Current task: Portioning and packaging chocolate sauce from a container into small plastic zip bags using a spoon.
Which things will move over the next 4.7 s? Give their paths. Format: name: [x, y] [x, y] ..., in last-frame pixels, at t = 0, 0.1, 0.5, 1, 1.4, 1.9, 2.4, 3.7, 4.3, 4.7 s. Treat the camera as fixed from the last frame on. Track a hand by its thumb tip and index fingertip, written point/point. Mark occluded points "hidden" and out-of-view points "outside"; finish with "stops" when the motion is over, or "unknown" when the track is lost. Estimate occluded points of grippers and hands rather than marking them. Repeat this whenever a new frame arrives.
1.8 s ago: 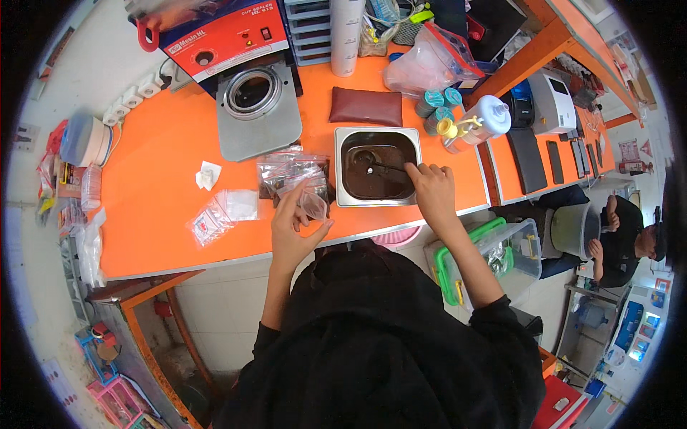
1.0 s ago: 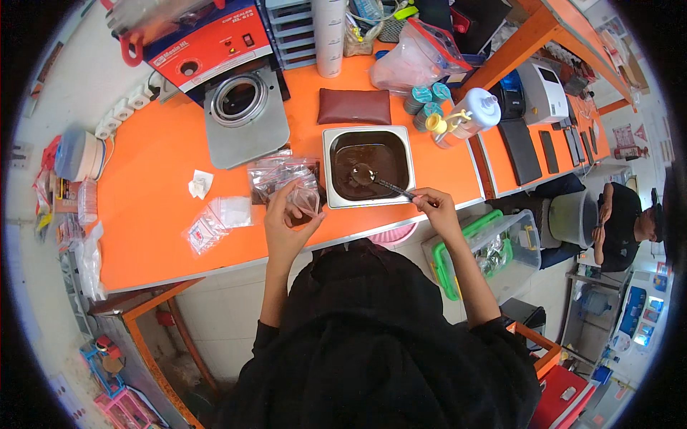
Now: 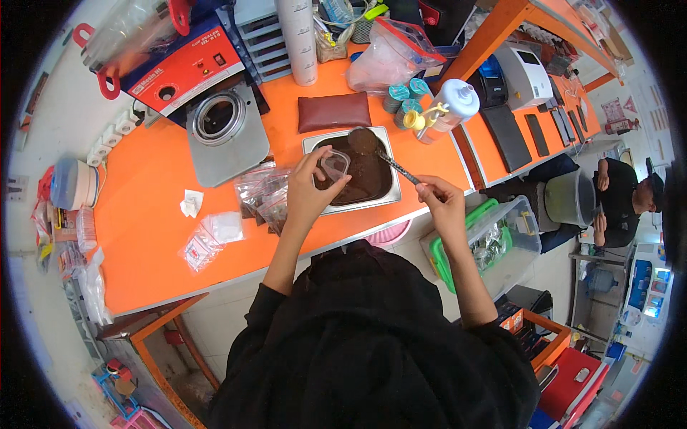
black long-handled spoon: [391, 163] [390, 156] [383, 153] [391, 156] [360, 178] stops
small clear zip bag: [334, 165] [339, 161] [342, 156] [337, 152] [333, 158] [413, 185] [512, 149] [553, 118] [543, 102] [547, 105]
left hand: [346, 179]/[330, 148] [351, 176]/[335, 144] [358, 165]/[338, 139] [354, 165]/[334, 136] [351, 175]/[327, 135] [393, 159]/[398, 157] [492, 147]/[493, 143] [546, 113]/[541, 113] [538, 94]/[534, 96] [543, 95]/[539, 97]
right hand: [418, 187]/[414, 180] [419, 184]/[416, 174] [424, 188]/[420, 169] [417, 185]/[414, 172] [363, 181]/[369, 165] [424, 179]/[424, 184] [512, 152]/[515, 150] [562, 147]/[570, 144] [554, 145]/[568, 144] [551, 145]/[565, 147]

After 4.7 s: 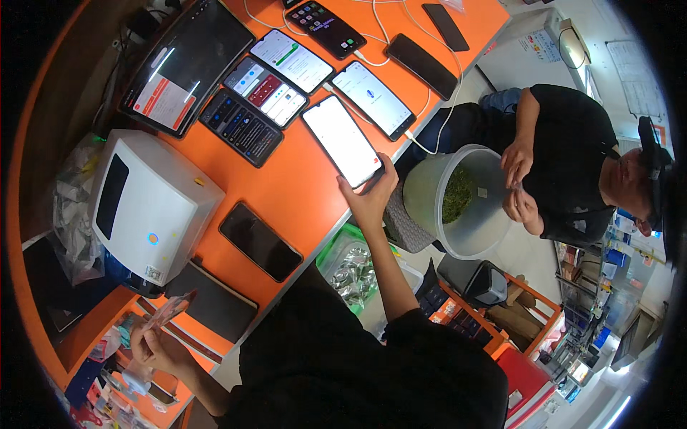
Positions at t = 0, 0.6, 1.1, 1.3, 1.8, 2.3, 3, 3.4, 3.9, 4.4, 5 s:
small clear zip bag: [170, 311] [170, 309] [160, 330] [155, 341] [152, 393] outside [161, 391] stops
small clear zip bag: hidden hidden hidden hidden hidden hidden [157, 395] [157, 395] [157, 396] [174, 421] [195, 426]
left hand: [144, 329]/[149, 323] [150, 329]/[152, 324] [142, 343]/[144, 333] [142, 351]/[143, 342] [160, 377]/[162, 379] outside [168, 379]/[166, 387] [161, 386]/[158, 386] [157, 395]/[157, 391] [168, 416]/[171, 413] [194, 424]/[196, 420]
right hand: [341, 180]/[383, 156] [343, 179]/[387, 155] [355, 170]/[396, 147] [338, 180]/[368, 158] [289, 222]/[294, 200] [201, 356]/[190, 351] [214, 380]/[198, 378] [209, 386]/[203, 383] [196, 415]/[190, 414] [176, 419]/[174, 414] [195, 422]/[197, 420]

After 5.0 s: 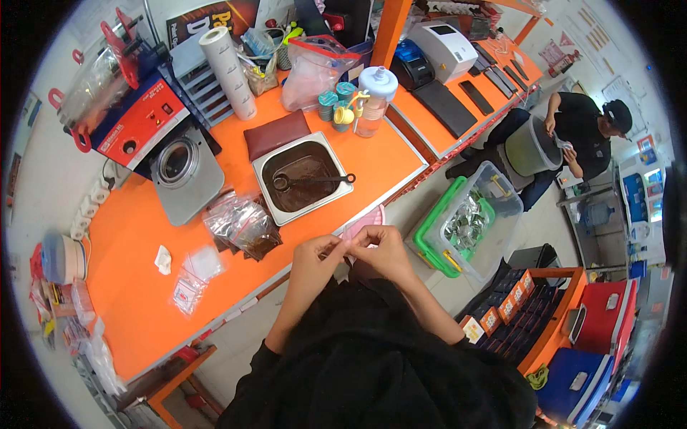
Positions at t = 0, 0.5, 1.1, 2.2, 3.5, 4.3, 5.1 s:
black long-handled spoon: [311, 180] [311, 180] [311, 180] [312, 184] [333, 179] [338, 153] [314, 133]
small clear zip bag: [348, 247] [366, 225] [330, 218] [283, 237] [263, 220] [275, 172] [285, 156]
left hand: [346, 245]/[344, 249] [359, 220]/[358, 229] [342, 234]/[332, 209] [306, 248]/[271, 224] [290, 236]/[255, 210] [292, 185]/[267, 164] [305, 163]/[276, 149]
right hand: [348, 244]/[351, 244] [363, 222]/[363, 234] [340, 222]/[347, 203] [330, 178]/[328, 176] [355, 179]/[350, 176] [366, 157]/[360, 155] [363, 139]/[349, 127]

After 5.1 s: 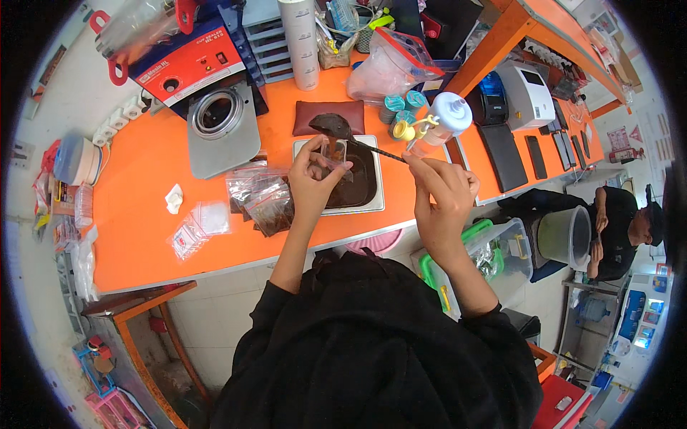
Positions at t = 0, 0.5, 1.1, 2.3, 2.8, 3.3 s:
black long-handled spoon: [371, 148] [378, 155] hidden [334, 180] stops
small clear zip bag: [332, 156] [334, 156] [338, 165] [267, 212] stops
small clear zip bag: [213, 218] [213, 218] [213, 218] [213, 218] [215, 216] [319, 191]
left hand: [349, 165]/[325, 139] [349, 169]/[327, 140] [353, 175]/[330, 145] [254, 218]/[250, 214] [227, 216]/[222, 208] [284, 223]/[287, 214]
right hand: [418, 174]/[409, 157] [407, 178]/[402, 163] [345, 174]/[352, 160] [356, 224]/[354, 222] [337, 218]/[333, 215] [332, 195]/[330, 194]

